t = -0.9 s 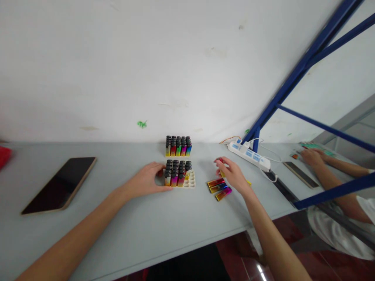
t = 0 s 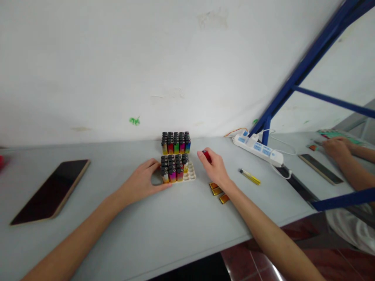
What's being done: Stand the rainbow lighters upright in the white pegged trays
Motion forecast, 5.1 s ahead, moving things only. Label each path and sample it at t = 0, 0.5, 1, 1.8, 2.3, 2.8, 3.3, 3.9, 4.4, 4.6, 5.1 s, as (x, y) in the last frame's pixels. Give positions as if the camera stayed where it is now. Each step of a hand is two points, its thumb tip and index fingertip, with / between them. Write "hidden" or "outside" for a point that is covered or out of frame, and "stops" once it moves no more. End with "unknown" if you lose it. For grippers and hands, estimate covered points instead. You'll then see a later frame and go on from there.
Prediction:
red and gold lighter: (207, 156) (192, 167) (187, 169) (186, 169) (186, 169) (186, 169) (186, 169) (186, 169) hidden hidden hidden
silver and gold lighter: (250, 176) (250, 176) (250, 176) (250, 176) (209, 157) (210, 158) (200, 160) (191, 174) (186, 175) (184, 179) (184, 179)
right hand: (197, 151)/(202, 161) (188, 164)/(195, 171) (184, 172)/(189, 173) (248, 173)/(247, 171) (201, 154)/(204, 153) (199, 154)/(210, 165) (197, 156)/(199, 165) (184, 174)/(191, 178) (183, 176)/(195, 180) (209, 158)/(211, 171) (223, 180)/(224, 179)

